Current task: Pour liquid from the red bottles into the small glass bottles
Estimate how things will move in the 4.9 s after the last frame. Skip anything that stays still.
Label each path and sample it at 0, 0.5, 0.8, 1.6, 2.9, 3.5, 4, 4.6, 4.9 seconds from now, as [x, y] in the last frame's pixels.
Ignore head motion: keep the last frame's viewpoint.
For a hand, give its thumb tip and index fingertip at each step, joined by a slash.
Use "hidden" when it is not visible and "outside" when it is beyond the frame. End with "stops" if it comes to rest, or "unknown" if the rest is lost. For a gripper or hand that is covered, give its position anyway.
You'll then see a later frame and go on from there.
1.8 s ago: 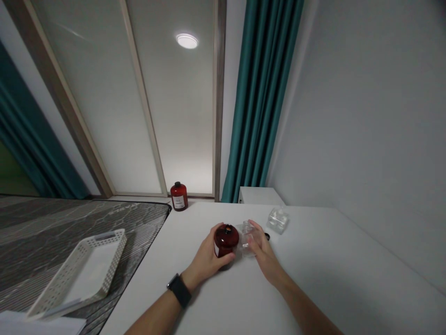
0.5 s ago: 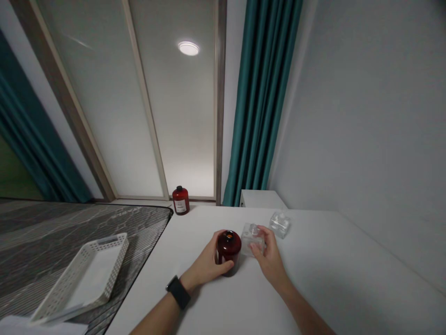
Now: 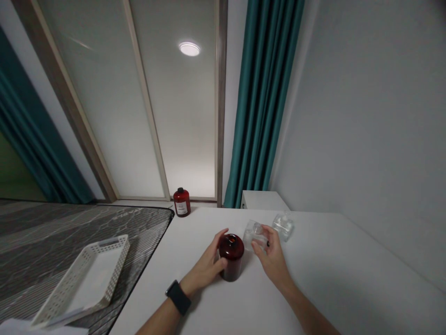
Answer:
uncapped red bottle: [231, 256] [230, 257] [230, 257] [230, 257] [239, 246] stops
square clear glass bottle: [255, 236] [229, 215] [214, 220] [209, 223] [212, 224] [226, 210] [235, 211] [239, 212] [239, 212]
left hand: [228, 259]/[228, 230] [209, 229]/[213, 221] [204, 224]/[205, 216] [205, 226]/[203, 217] [208, 231]/[202, 216] [223, 218]/[217, 201] [231, 221]/[224, 204] [234, 223]/[230, 205] [231, 225]/[230, 206]
right hand: [253, 241]/[260, 228] [230, 225]/[232, 207] [216, 229]/[213, 211] [242, 236]/[240, 219] [247, 243]/[247, 223] [252, 232]/[247, 217] [248, 231]/[245, 215] [251, 234]/[250, 216] [250, 237]/[250, 217]

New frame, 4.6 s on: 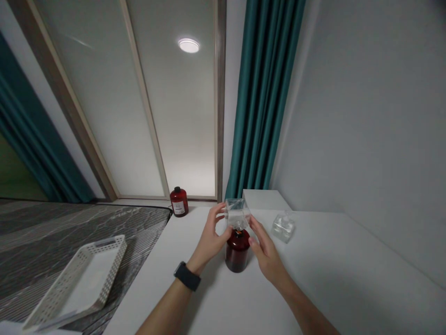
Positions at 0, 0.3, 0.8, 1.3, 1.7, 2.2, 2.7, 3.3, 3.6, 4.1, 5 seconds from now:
left hand: [232, 225]/[227, 205] [229, 227]/[228, 207] [228, 228]/[228, 207] [230, 230]/[227, 206] [231, 232]/[228, 208] [232, 236]/[228, 209] [233, 237]/[228, 210] [235, 240]/[229, 211] stops

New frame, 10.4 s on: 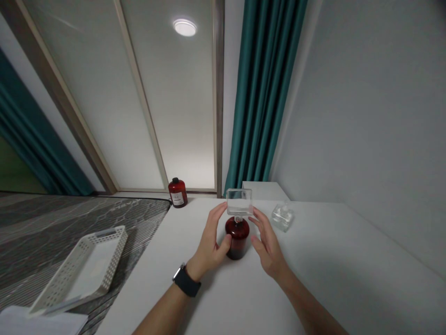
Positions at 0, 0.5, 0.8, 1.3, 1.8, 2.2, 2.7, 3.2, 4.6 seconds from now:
square clear glass bottle: [239, 203] [237, 202] [239, 201] [240, 203] [241, 205] [241, 206] [242, 206] [236, 202] [219, 210]
left hand: [232, 235]/[229, 207] [232, 231]/[229, 205] [232, 233]/[229, 207] [232, 234]/[229, 210] [230, 235]/[229, 213] [230, 235]/[229, 215] [230, 236]/[229, 214] [226, 226]/[226, 205] [217, 221]/[211, 199]
right hand: [252, 234]/[253, 209] [249, 232]/[250, 208] [251, 231]/[252, 210] [254, 232]/[253, 214] [255, 232]/[253, 218] [255, 233]/[253, 218] [255, 233]/[253, 217] [250, 231]/[249, 209] [233, 243]/[242, 211]

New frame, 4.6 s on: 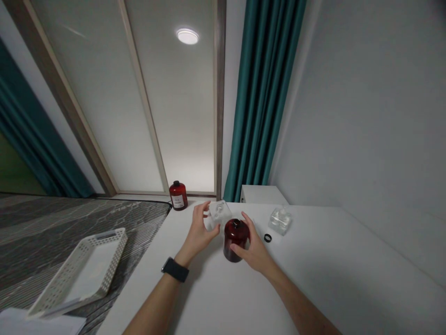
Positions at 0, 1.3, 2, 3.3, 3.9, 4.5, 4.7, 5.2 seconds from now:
uncapped red bottle: [236, 239] [238, 220] stops
square clear glass bottle: [219, 213] [218, 235] [218, 236] [214, 228] [219, 237] [232, 250] stops
clear spray cap with white tube: hidden [255, 228] [258, 231] [244, 234] [246, 233] stops
left hand: [217, 224]/[211, 202] [211, 243]/[215, 221] [213, 244]/[216, 222] [207, 238]/[209, 215] [215, 245]/[215, 219] [222, 262]/[224, 229] [224, 267]/[226, 232] [224, 259]/[225, 238]
right hand: [232, 245]/[241, 214] [260, 225]/[252, 215] [259, 235]/[255, 229] [247, 239]/[244, 222] [245, 236]/[251, 219] [247, 235]/[253, 218] stops

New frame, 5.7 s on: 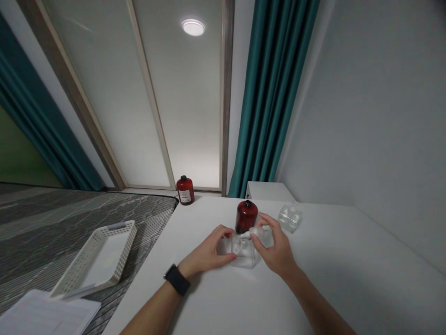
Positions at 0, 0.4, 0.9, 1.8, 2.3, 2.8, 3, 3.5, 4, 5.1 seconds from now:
clear spray cap with white tube: [256, 232] [259, 230] [255, 231] [245, 239] stops
right hand: [256, 232]/[261, 213] [262, 229]/[269, 209] [253, 232]/[257, 213] [244, 245]/[240, 223] [245, 246]/[238, 226] [243, 249]/[241, 219] [243, 250]/[241, 218] [244, 248]/[244, 214] [246, 250]/[242, 218] [252, 247]/[242, 218]

